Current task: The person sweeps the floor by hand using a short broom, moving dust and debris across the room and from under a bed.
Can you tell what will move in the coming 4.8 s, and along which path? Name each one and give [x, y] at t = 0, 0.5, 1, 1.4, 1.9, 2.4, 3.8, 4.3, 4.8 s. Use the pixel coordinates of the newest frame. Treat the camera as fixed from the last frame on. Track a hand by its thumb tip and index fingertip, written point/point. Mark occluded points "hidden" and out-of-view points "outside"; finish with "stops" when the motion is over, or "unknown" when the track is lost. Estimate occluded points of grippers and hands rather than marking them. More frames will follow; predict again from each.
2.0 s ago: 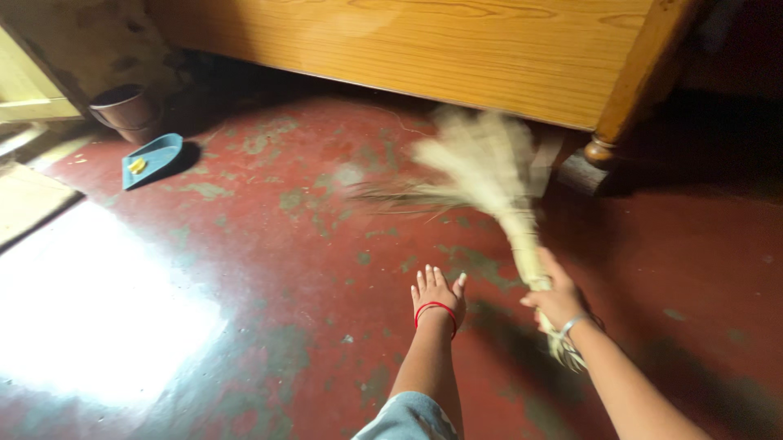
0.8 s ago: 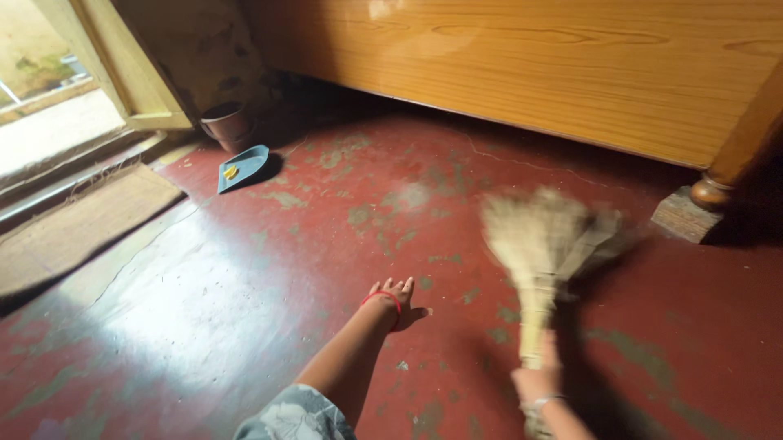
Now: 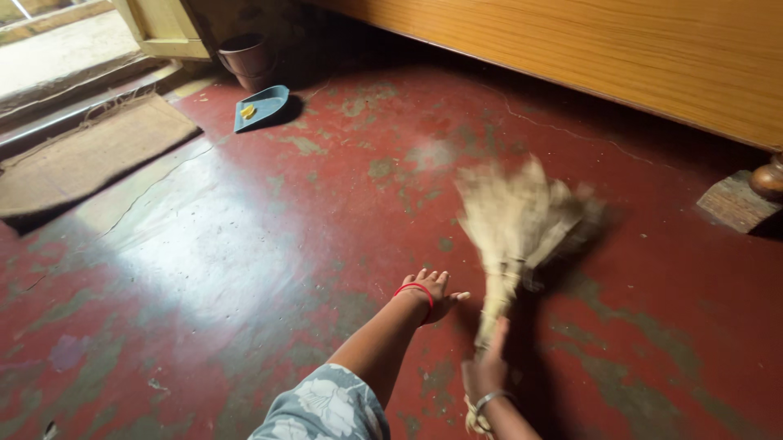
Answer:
short straw hand broom: [507, 266] [569, 291] [453, 237] [498, 295] [433, 267] [348, 241] [432, 278] [525, 272] [440, 211]
left hand: [465, 295]/[443, 272] [471, 279]/[445, 276] [469, 263]/[458, 280] [481, 320]/[459, 342] [406, 320]/[391, 301] [348, 271]/[325, 275] [381, 317]/[374, 306] [476, 289]/[463, 296] [438, 223]/[429, 228]
right hand: [473, 366]/[508, 322] [491, 354]/[527, 317] [451, 327]/[483, 294] [430, 407]/[465, 368] [487, 319]/[496, 302] [491, 407]/[501, 339] [515, 398]/[550, 328] [507, 394]/[541, 323] [518, 393]/[556, 320]

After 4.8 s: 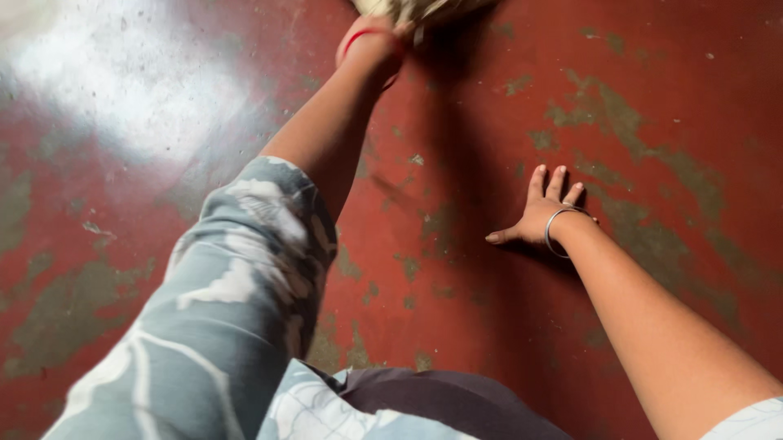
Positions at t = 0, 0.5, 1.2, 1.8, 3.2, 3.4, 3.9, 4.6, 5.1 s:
short straw hand broom: [416, 12] [476, 24] [646, 77] outside [620, 17] [478, 12] [641, 96] outside outside
left hand: [413, 32]/[399, 42] [448, 62]/[435, 67] [497, 124]/[464, 79] [491, 132]/[466, 84] [482, 132]/[459, 89] [476, 132]/[458, 89] [470, 148]/[446, 106] [412, 39]/outside [439, 104]/[423, 56]
right hand: [490, 242]/[544, 165] [502, 242]/[552, 163] [577, 176]/[632, 156] [552, 117]/[580, 52] [626, 82]/[573, 124] [499, 136]/[526, 74] [552, 194]/[615, 162] [585, 49]/[647, 9] [504, 9]/outside

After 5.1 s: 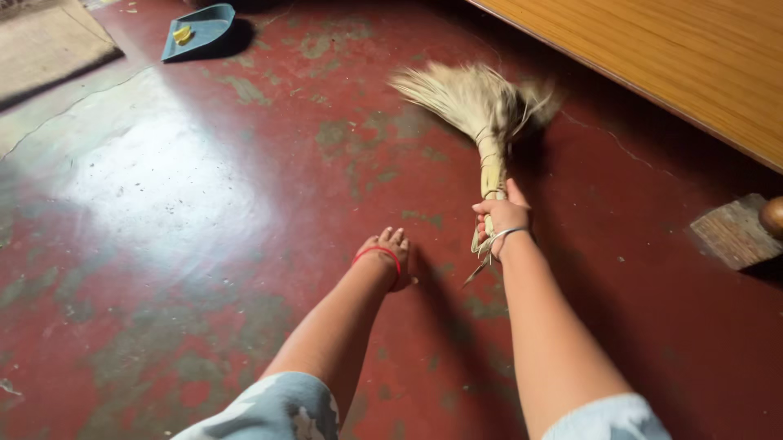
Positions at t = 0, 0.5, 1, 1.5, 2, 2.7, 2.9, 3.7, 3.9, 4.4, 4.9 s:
short straw hand broom: [491, 132] [628, 167] [540, 147] [578, 150] [628, 191] [462, 119] [557, 128] [456, 112] [567, 198] [384, 128] [434, 216]
left hand: [414, 281]/[404, 235] [455, 307]/[417, 229] [454, 312]/[421, 232] [454, 320]/[423, 234] [460, 321]/[426, 236] [461, 318]/[424, 236] [462, 318]/[426, 237] [462, 294]/[415, 232] [420, 261]/[382, 233] [359, 274]/[328, 246] [322, 234]/[287, 225]
right hand: [474, 212]/[504, 182] [556, 201]/[576, 196] [503, 229]/[542, 203] [551, 212]/[576, 180] [574, 223]/[576, 227] [487, 192]/[492, 153] [543, 201]/[556, 177] [464, 198]/[484, 162] [508, 250]/[554, 228] [410, 205]/[424, 170] [348, 295]/[382, 261]

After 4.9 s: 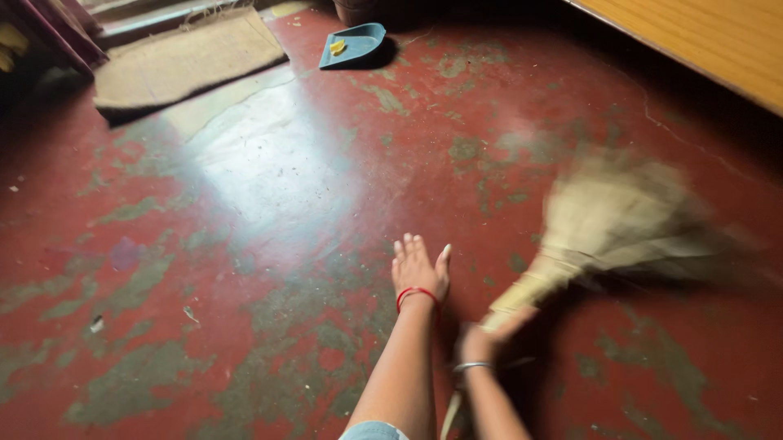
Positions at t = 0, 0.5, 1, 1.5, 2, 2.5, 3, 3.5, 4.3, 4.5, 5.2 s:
short straw hand broom: [569, 254] [560, 230] [409, 204] [438, 259] [384, 150] [322, 380] [351, 204] [192, 370] [189, 409] [291, 268] outside
left hand: [446, 249]/[413, 234] [392, 255]/[386, 269] [388, 228]/[385, 241] [375, 260]/[363, 285] [332, 129]/[281, 85] [318, 261]/[301, 240] [307, 210]/[291, 171] [353, 236]/[328, 218] [239, 330]/[224, 288] [235, 346]/[210, 295] outside
right hand: [461, 314]/[501, 288] [426, 291]/[466, 279] [382, 273]/[399, 264] [373, 292]/[383, 285] [410, 238]/[401, 240] [387, 378]/[399, 356] [373, 267]/[393, 258] [344, 354]/[339, 334] [291, 400]/[265, 368] [353, 306]/[345, 271] outside

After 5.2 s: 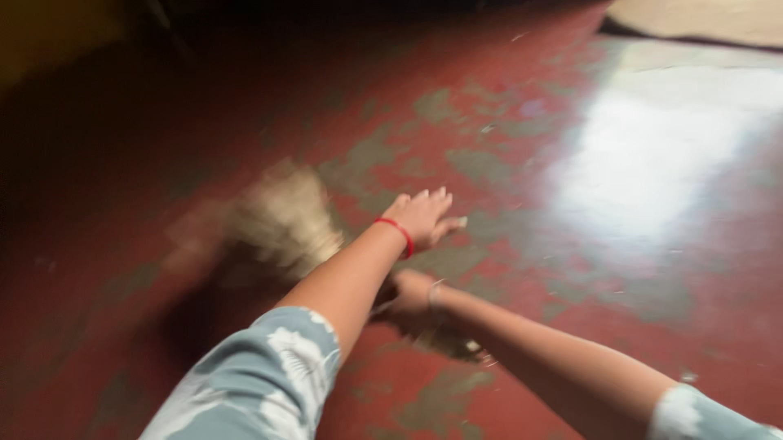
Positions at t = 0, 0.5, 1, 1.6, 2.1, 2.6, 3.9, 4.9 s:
short straw hand broom: [306, 244] [398, 232] [212, 265] [340, 223] outside [245, 259] [332, 182] [337, 201]
left hand: [460, 227]/[447, 197] [313, 324]/[303, 292] [256, 300]/[234, 268] [186, 383]/[177, 330] [118, 353]/[77, 333] outside outside [154, 436]/[118, 425]
right hand: [378, 317]/[377, 312] [455, 297]/[448, 271] [286, 382]/[277, 378] [366, 273]/[361, 255] outside [311, 313]/[299, 299] [390, 232]/[392, 236] [368, 264]/[366, 268]

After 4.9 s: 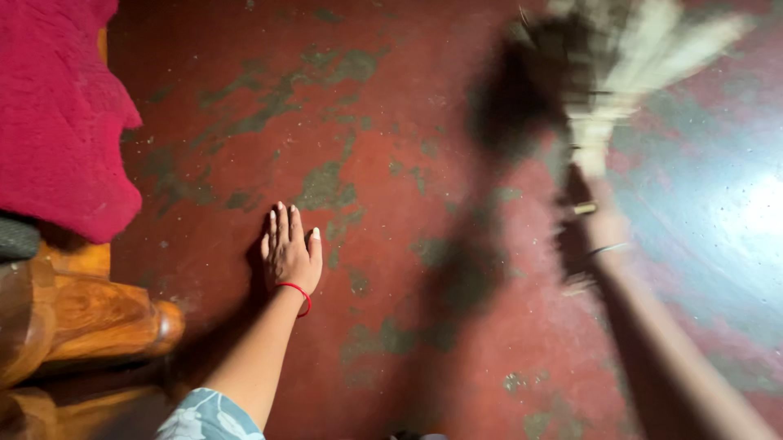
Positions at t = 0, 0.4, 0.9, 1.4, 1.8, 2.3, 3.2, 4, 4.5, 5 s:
short straw hand broom: [597, 104] [371, 171] [693, 111] [517, 146] outside [477, 87] [498, 212] [743, 136] outside [715, 365]
left hand: [315, 230]/[291, 205] [335, 218]/[311, 201] [341, 217]/[311, 192] [462, 193]/[433, 159] [472, 176]/[443, 140] [485, 178]/[467, 142] [625, 114]/[597, 90] [628, 189]/[639, 117] [656, 221]/[688, 158] outside
right hand: [583, 194]/[570, 195] [437, 278]/[447, 274] [687, 191]/[688, 178] [584, 266]/[586, 246] outside [533, 181]/[530, 145] [568, 282]/[573, 267] [764, 326]/[756, 319] outside outside

